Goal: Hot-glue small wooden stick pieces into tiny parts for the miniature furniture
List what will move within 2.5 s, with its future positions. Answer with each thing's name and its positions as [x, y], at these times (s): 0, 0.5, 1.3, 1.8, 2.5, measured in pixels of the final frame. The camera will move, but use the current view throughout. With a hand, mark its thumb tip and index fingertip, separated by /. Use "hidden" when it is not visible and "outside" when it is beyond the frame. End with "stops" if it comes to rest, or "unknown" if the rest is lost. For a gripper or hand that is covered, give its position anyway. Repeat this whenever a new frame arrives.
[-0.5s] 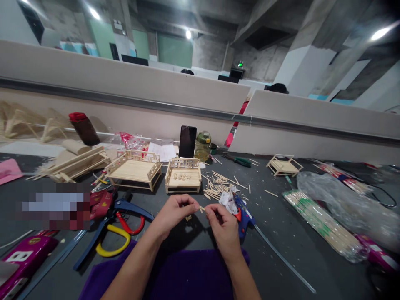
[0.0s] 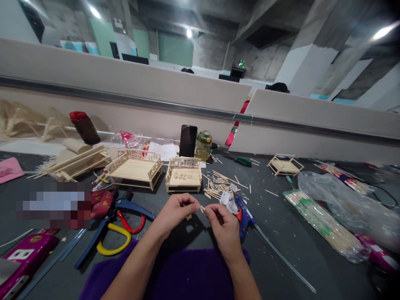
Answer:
left hand: [202, 206]/[199, 209] [202, 204]/[200, 207] [206, 207]/[205, 200] [209, 209]/[207, 202] [209, 209]/[208, 202]

